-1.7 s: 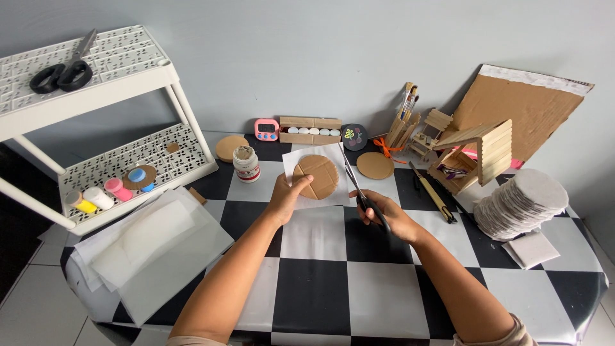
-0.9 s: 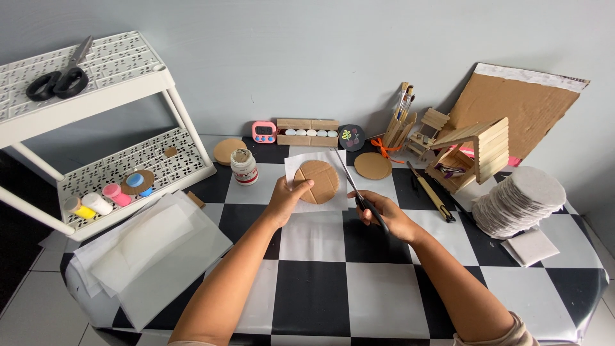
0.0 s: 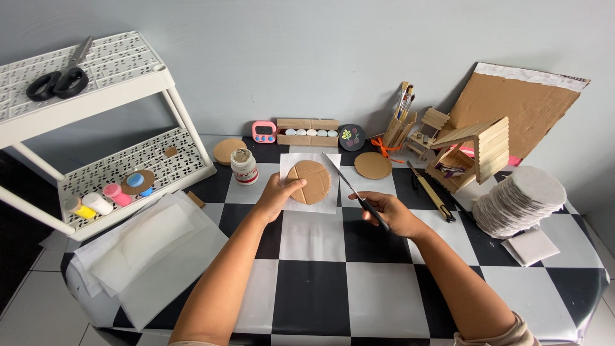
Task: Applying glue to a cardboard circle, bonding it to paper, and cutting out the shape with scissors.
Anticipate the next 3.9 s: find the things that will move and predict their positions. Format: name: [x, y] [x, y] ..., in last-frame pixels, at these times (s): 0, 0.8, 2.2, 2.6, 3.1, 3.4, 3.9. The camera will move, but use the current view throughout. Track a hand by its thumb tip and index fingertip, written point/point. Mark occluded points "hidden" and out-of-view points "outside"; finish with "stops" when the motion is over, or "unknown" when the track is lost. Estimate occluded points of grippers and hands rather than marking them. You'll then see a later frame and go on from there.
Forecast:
cardboard circle glued to white paper: [309, 182] [312, 189] [308, 197] [335, 211] [342, 195] [322, 181] [319, 182]
black-handled scissors: [358, 196] [359, 198] [359, 200] [363, 196] [372, 192] [364, 190] [362, 195]
left hand: [308, 181]/[305, 176] [309, 188]/[308, 183] [305, 195]/[306, 189] [333, 210]/[334, 205] [340, 193]/[339, 193] [316, 182]/[315, 182] [317, 179]/[313, 182]
right hand: [358, 217]/[352, 198] [358, 217]/[352, 200] [359, 215]/[352, 206] [349, 214]/[356, 194] [351, 205]/[361, 189] [359, 199]/[353, 193] [357, 208]/[353, 199]

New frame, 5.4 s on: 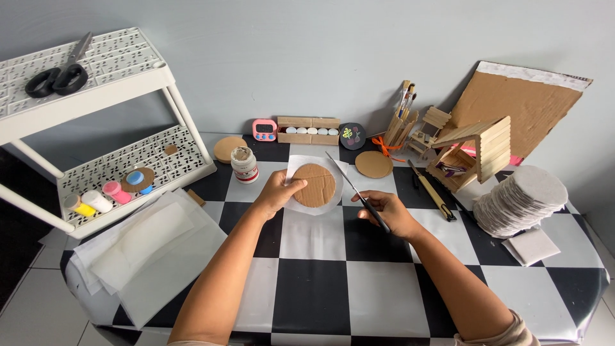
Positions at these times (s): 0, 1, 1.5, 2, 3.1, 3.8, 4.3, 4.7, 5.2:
cardboard circle glued to white paper: [313, 185] [316, 198] [340, 206] [342, 195] [319, 180] [317, 179] [312, 181] [312, 185] [328, 204]
black-handled scissors: [360, 196] [361, 194] [369, 189] [372, 188] [361, 193] [361, 194] [360, 195] [360, 195] [364, 189]
left hand: [311, 182]/[308, 184] [314, 194]/[314, 194] [332, 197]/[333, 192] [339, 195]/[337, 191] [317, 178]/[315, 169] [314, 177]/[312, 170] [308, 177]/[308, 174] [311, 182]/[308, 180] [325, 201]/[327, 197]
right hand: [356, 216]/[354, 200] [355, 215]/[354, 195] [354, 205]/[363, 187] [353, 202]/[365, 186] [355, 206]/[353, 196] [354, 210]/[353, 197] [356, 214]/[354, 200] [356, 216]/[354, 200] [351, 209]/[356, 188]

